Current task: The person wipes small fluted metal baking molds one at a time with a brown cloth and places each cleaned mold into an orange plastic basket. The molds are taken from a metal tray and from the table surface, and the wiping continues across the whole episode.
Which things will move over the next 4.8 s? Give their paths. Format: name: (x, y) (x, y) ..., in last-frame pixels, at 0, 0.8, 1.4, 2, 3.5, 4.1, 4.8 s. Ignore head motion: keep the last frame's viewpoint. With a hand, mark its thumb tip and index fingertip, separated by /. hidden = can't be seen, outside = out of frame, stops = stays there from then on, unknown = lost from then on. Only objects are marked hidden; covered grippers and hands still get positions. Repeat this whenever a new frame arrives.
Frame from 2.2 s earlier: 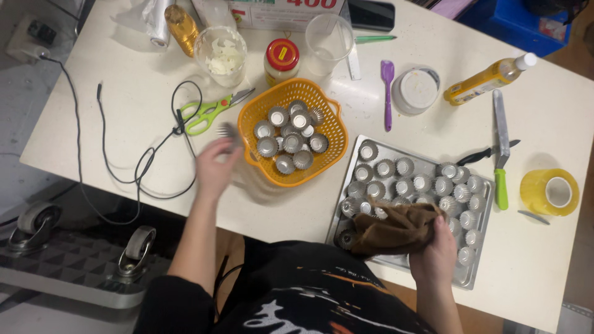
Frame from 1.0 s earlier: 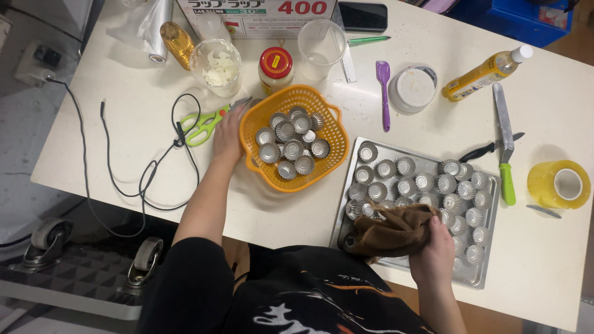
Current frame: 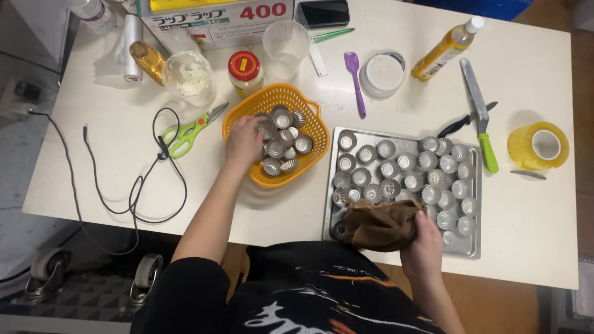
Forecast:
left hand: (264, 132)/(262, 119) (277, 156)/(270, 152) (267, 127)/(265, 116) (281, 122)/(276, 101) (266, 127)/(259, 113) (268, 117)/(262, 119) (293, 178)/(291, 169)
right hand: (423, 214)/(407, 209) (422, 214)/(406, 210) (416, 210)/(400, 206) (419, 224)/(404, 217) (409, 213)/(395, 208) (415, 217)/(400, 212) (419, 203)/(399, 193)

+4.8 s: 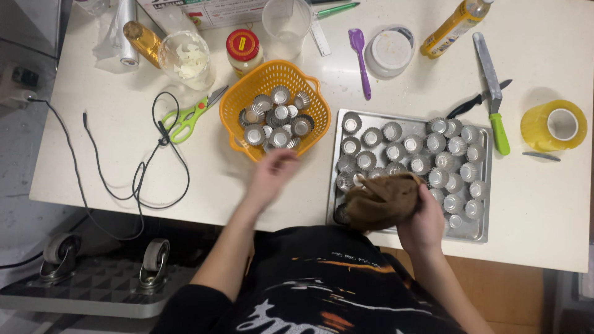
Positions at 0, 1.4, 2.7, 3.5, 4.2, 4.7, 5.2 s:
brown cloth: (382, 201) (441, 255) (410, 237) (415, 224) (394, 216) (399, 230) (417, 242)
fluted metal mold: (342, 214) (321, 210) (257, 146) hidden hidden hidden hidden
fluted metal mold: hidden (354, 215) (354, 215) (372, 211) (391, 209) (273, 133) (282, 132)
left hand: (296, 163)/(294, 153) (324, 204)/(318, 200) (272, 158)/(267, 157) (363, 199)/(359, 194) (381, 205)/(371, 214) (261, 131)/(259, 119) (321, 167)/(318, 154)
right hand: (425, 187)/(405, 177) (477, 256)/(458, 236) (425, 229)/(418, 216) (418, 224)/(415, 204) (391, 211)/(386, 202) (411, 221)/(403, 211) (438, 232)/(428, 226)

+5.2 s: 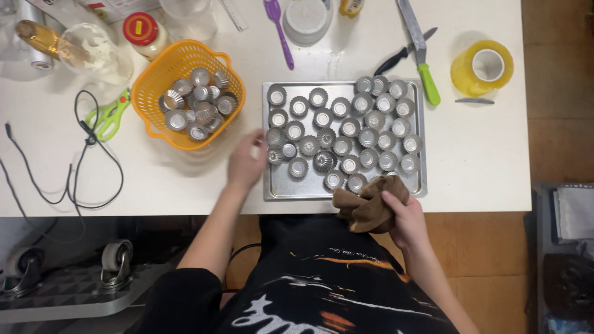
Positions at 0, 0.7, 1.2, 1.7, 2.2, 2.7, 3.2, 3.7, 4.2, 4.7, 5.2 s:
brown cloth: (369, 205) (384, 206) (352, 177) (347, 195) (340, 188) (319, 194) (348, 190) (383, 206) (392, 199) (356, 191) (349, 177)
fluted metal mold: hidden (278, 160) (330, 164) (352, 170) (328, 166) (307, 163) (205, 129) (197, 131) stops
fluted metal mold: hidden hidden (279, 189) (279, 189) (279, 189) (279, 189) (279, 189) (279, 189) (280, 191) (347, 177) (332, 173)
left hand: (265, 146)/(261, 133) (290, 166)/(284, 143) (338, 177)/(334, 151) (336, 177)/(336, 158) (335, 145)/(339, 142) (317, 160)/(317, 153) (221, 138)/(208, 114) (284, 173)/(279, 170) (274, 189)/(270, 181) (336, 173)/(334, 167) (328, 160)/(338, 151)
right hand: (387, 192)/(380, 188) (406, 189)/(394, 184) (358, 184)/(358, 161) (371, 164)/(352, 156) (343, 172)/(332, 164) (329, 163)/(317, 164) (373, 160)/(360, 162) (419, 181)/(394, 178) (419, 168)/(398, 175) (361, 175)/(359, 165) (343, 188)/(349, 180)

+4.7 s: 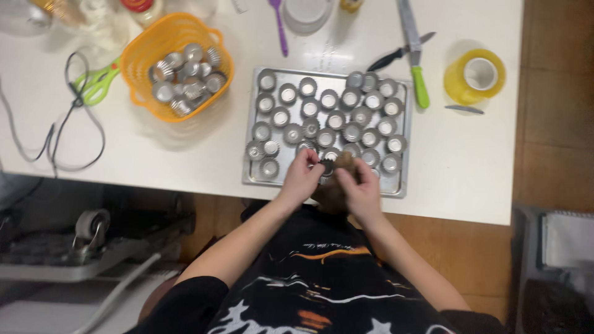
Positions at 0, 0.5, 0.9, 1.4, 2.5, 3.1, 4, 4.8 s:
brown cloth: (336, 186) (330, 170) (332, 156) (305, 179) (315, 202) (320, 207) (352, 208) (334, 166)
fluted metal mold: (326, 168) (310, 162) (297, 156) (279, 149) (257, 195) (220, 68) (215, 80) (215, 80)
small fluted metal mold: (270, 148) (270, 148) (270, 148) (270, 148) (270, 148) (270, 148) (265, 150) (326, 156)
left hand: (320, 166)/(319, 160) (312, 151)/(324, 144) (331, 158)/(322, 128) (278, 159)/(278, 162) (265, 206)/(265, 190) (241, 79)/(239, 72) (268, 154)/(253, 131) (322, 157)/(324, 155)
right hand: (342, 169)/(342, 159) (322, 180)/(330, 173) (329, 153)/(320, 149) (305, 166)/(306, 159) (328, 185)/(328, 186) (334, 192)/(335, 192) (379, 188)/(361, 187) (335, 162)/(337, 143)

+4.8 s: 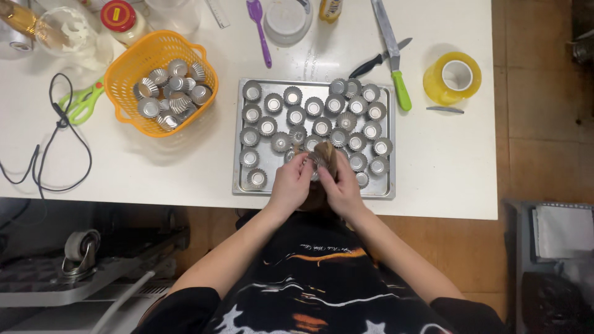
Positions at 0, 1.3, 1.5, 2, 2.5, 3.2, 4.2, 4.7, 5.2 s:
brown cloth: (323, 172) (314, 177) (303, 170) (283, 185) (301, 198) (317, 205) (328, 181) (304, 161) (315, 154)
small fluted metal mold: (314, 162) hidden hidden (243, 156) (179, 83) hidden hidden hidden hidden
fluted metal mold: (249, 158) (249, 158) (249, 158) (249, 158) (249, 158) (253, 160) (310, 166) (289, 150) (305, 154)
left hand: (312, 164)/(313, 161) (303, 144)/(314, 146) (291, 143)/(301, 144) (243, 140)/(248, 142) (202, 100)/(193, 75) (264, 157)/(262, 147) (303, 153)/(319, 151) (273, 136)/(290, 127) (294, 138)/(304, 130)
right hand: (324, 168)/(324, 149) (311, 178)/(310, 157) (294, 195)/(285, 165) (268, 177)/(280, 173) (312, 188)/(311, 183) (341, 209)/(332, 202) (334, 172)/(328, 163) (301, 170)/(303, 153) (319, 156)/(306, 162)

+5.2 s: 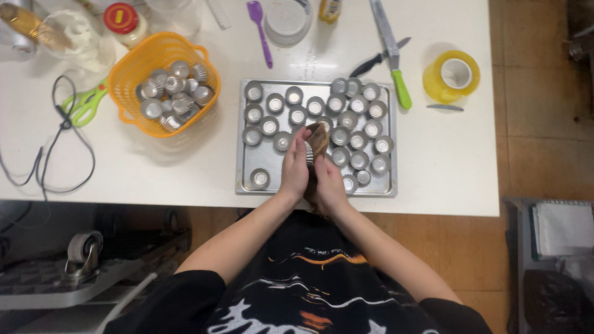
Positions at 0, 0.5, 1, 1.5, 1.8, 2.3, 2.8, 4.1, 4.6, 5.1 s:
brown cloth: (316, 153) (303, 179) (305, 177) (317, 190) (344, 199) (336, 179) (320, 184) (303, 171) (336, 181) (420, 203)
fluted metal mold: (307, 152) (288, 163) (184, 82) (175, 83) stops
fluted metal mold: (252, 135) (252, 135) (252, 135) (252, 135) (256, 138) (318, 161) (310, 137) (255, 144) (150, 89) hidden
left hand: (296, 138)/(305, 129) (308, 174)/(300, 153) (213, 88)/(193, 75) (235, 118)/(226, 104) (270, 156)/(260, 132) (335, 170)/(321, 150) (324, 143)/(316, 130) (264, 140)/(268, 137) (159, 86)/(165, 82) (285, 162)/(278, 146)
right hand: (321, 156)/(308, 162) (316, 156)/(299, 160) (333, 165)/(324, 160) (352, 189)/(342, 183) (379, 188)/(359, 178) (346, 169)/(338, 157) (349, 160)/(339, 158) (300, 156)/(303, 154) (362, 156)/(355, 150) (493, 190)/(463, 179)

